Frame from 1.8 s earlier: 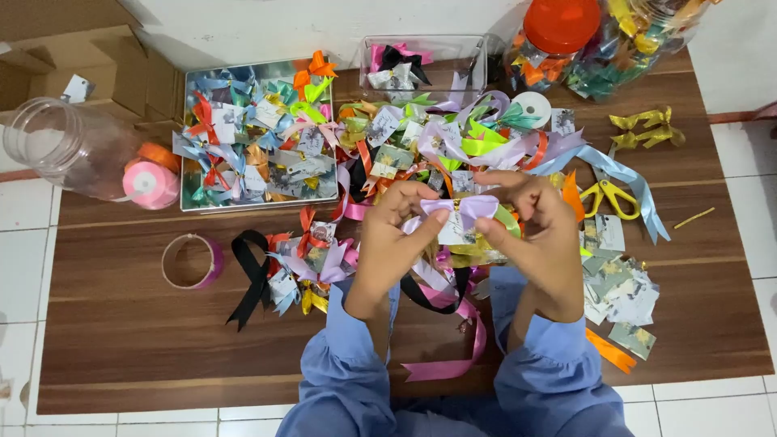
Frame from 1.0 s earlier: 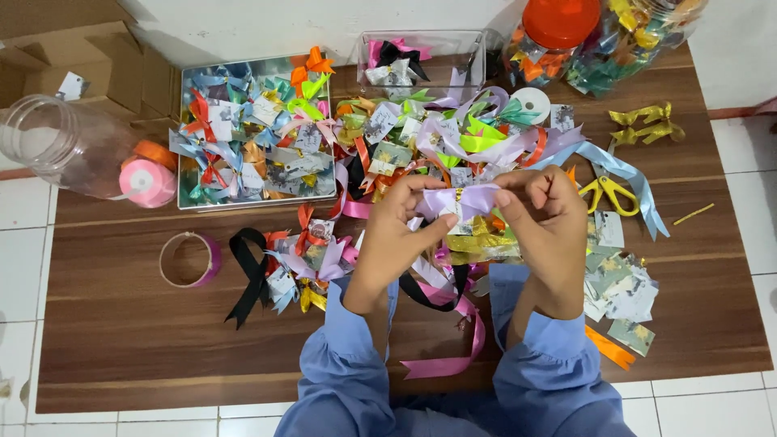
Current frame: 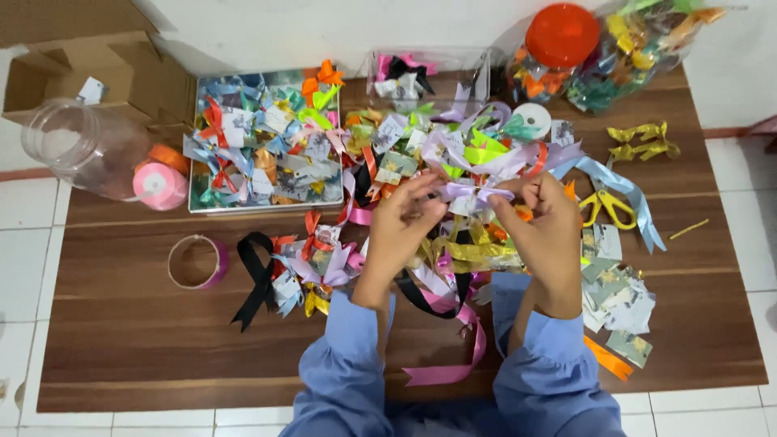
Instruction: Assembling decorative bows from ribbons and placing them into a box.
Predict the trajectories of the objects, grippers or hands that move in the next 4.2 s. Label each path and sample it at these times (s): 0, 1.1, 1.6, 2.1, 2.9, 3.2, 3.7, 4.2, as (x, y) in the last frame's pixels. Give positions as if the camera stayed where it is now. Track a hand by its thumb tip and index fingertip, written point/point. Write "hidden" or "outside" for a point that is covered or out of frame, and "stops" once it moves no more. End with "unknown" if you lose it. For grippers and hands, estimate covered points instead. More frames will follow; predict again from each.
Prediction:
lavender bow with tag: (474, 195) (416, 58) (420, 86) stops
pale pink bow with tag: hidden hidden hidden hidden (380, 250) (387, 248) (382, 228) (410, 213)
black ribbon: (432, 306) (432, 306) (432, 306) (429, 303) (430, 280) (435, 286) (432, 280) (432, 280)
long orange ribbon: (608, 359) (608, 359) (608, 359) hidden hidden (508, 383) hidden hidden
tangle of lavender and gold ribbons: (470, 257) (470, 257) (470, 257) (473, 244) (474, 203) (478, 200) (486, 199) (486, 199)
left hand: (446, 205)/(434, 177) (394, 204)/(399, 201) (391, 205)/(396, 200) (353, 169)/(366, 164) (382, 202)/(384, 195) (402, 260)/(388, 235) (370, 241)/(374, 229) (397, 204)/(397, 192)
right hand: (497, 202)/(530, 214) (434, 54)/(454, 55) (442, 49)/(467, 58) (408, 277)/(422, 263) (417, 223)/(430, 217) (427, 222)/(448, 224) (415, 233)/(435, 237) (429, 229)/(426, 222)

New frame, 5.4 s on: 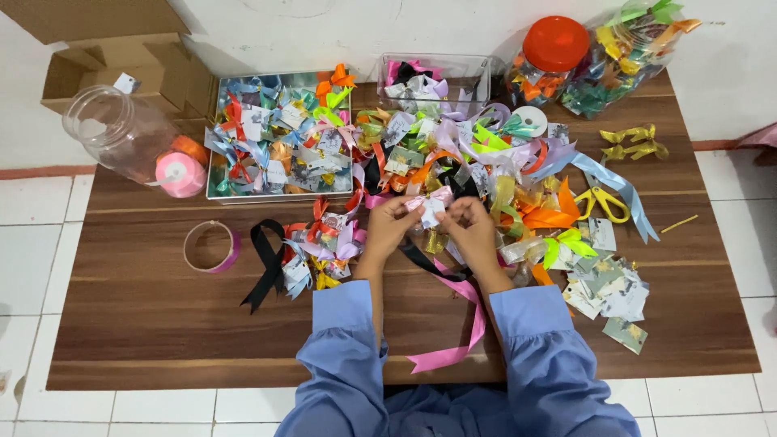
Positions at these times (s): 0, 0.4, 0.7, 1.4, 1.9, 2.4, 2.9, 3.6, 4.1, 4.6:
pale pink bow with tag: (431, 204) (433, 208) (428, 216) (422, 212) (429, 212) (441, 205) (444, 205) (445, 204) (436, 206) (436, 177)
left hand: (424, 210)/(419, 198) (426, 215)/(423, 203) (433, 218)/(429, 203) (423, 213)/(423, 201) (433, 219)/(427, 196) (421, 209)/(419, 200) (422, 210)/(419, 201) (435, 227)/(425, 198) (426, 212)/(420, 201) (397, 193)/(409, 191)
right hand: (440, 215)/(452, 207) (444, 214)/(449, 209) (438, 221)/(443, 216) (449, 211)/(447, 210) (437, 222)/(442, 205) (446, 211)/(456, 199) (449, 209)/(459, 201) (447, 211)/(458, 205) (445, 214)/(451, 213) (451, 180)/(456, 179)

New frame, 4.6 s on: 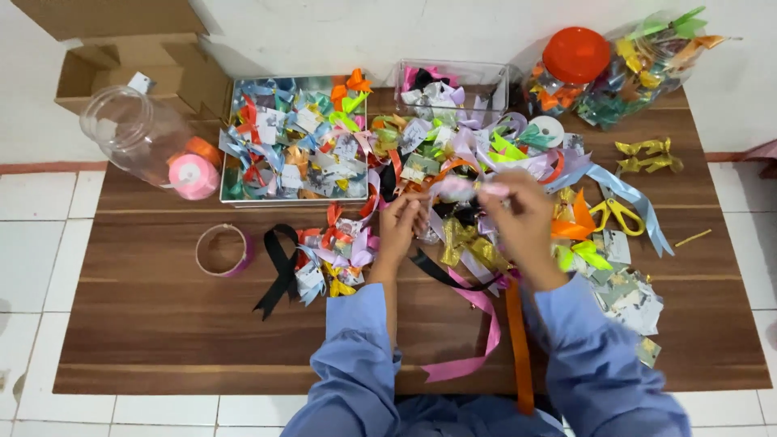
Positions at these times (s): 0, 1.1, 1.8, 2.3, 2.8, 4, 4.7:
pale pink bow with tag: (467, 189) (427, 93) (435, 80) (423, 94) (431, 100) stops
black ribbon: (446, 277) (446, 277) (446, 277) (446, 277) (446, 277) (432, 211) (444, 196)
long orange ribbon: (520, 340) (520, 340) (520, 340) (520, 340) (520, 340) (419, 246) (430, 251)
tangle of lavender and gold ribbons: (474, 240) (474, 240) (474, 240) (474, 240) (474, 240) (484, 179) (493, 186)
left hand: (417, 200)/(428, 199) (431, 202)/(436, 197) (432, 205)/(434, 195) (432, 203)/(436, 199) (435, 206)/(438, 201) (420, 205)/(427, 200) (445, 225)/(446, 212)
right hand: (479, 192)/(484, 191) (445, 93)/(444, 89) (449, 80)/(447, 74) (437, 93)/(435, 93) (458, 147)/(451, 140) (443, 222)/(442, 216) (448, 222)/(446, 197)

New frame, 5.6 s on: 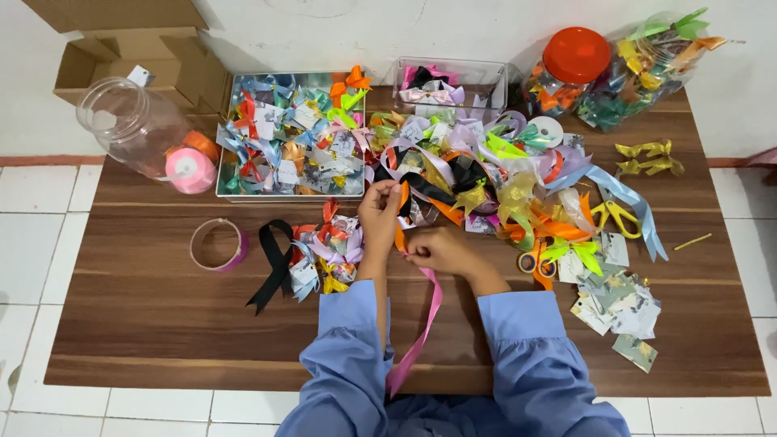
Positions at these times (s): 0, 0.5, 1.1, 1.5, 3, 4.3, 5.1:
bright pink ribbon: (435, 291) (421, 220) (421, 215) (423, 204) (415, 208) (429, 208) (430, 199)
long orange ribbon: (403, 212) (411, 199) (412, 192) (429, 234) stops
left hand: (396, 186)/(397, 184) (409, 191)/(403, 186) (431, 206)/(423, 185) (420, 200)/(419, 193) stops
right hand: (410, 260)/(413, 256) (454, 199)/(459, 192) (460, 198)/(462, 196) (470, 200)/(470, 201) (428, 217)/(431, 212) (431, 216)/(432, 210) (436, 208)/(437, 204)

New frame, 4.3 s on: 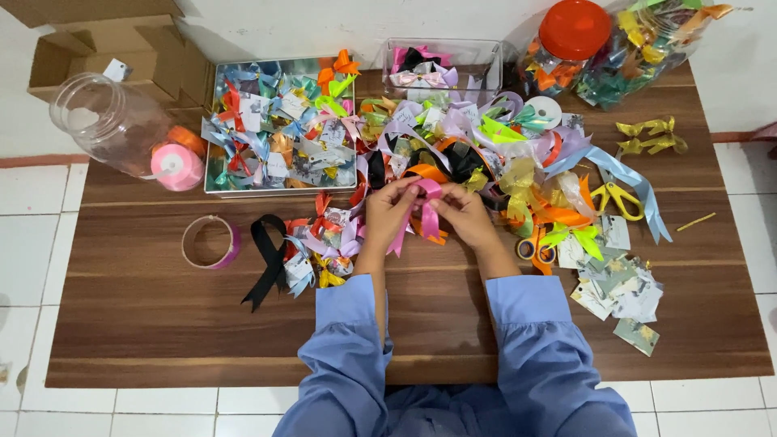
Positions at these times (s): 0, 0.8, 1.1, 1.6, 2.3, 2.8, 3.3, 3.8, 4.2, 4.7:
bright pink ribbon: (424, 202) (423, 192) (421, 190) (421, 197) (412, 188) (419, 191) stops
left hand: (417, 189)/(420, 178) (416, 192)/(418, 184) (413, 193)/(415, 186) (415, 197)/(421, 191) stops
right hand: (428, 205)/(429, 199) (434, 197)/(434, 193) (433, 198)/(430, 193) (435, 197)/(434, 194) (425, 204)/(429, 192) (440, 192)/(442, 170) (427, 201)/(437, 181) (433, 195)/(441, 182) (433, 198)/(441, 179) (433, 198)/(443, 175)

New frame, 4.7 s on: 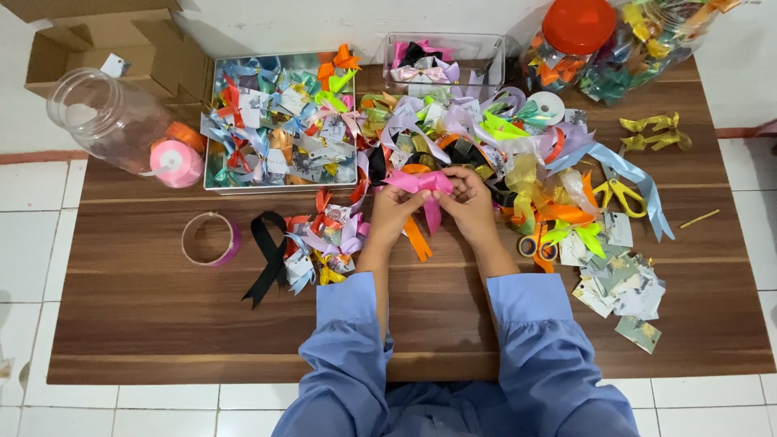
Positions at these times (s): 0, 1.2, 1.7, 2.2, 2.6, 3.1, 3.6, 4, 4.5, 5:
right hand: (435, 194)/(445, 171) (433, 194)/(437, 182) (430, 197)/(435, 184) (431, 194)/(438, 175) (439, 187)/(440, 175) (435, 190)/(432, 179) (429, 195)/(433, 178) (436, 193)/(434, 184) (439, 198)/(429, 188) (436, 195)/(428, 187)

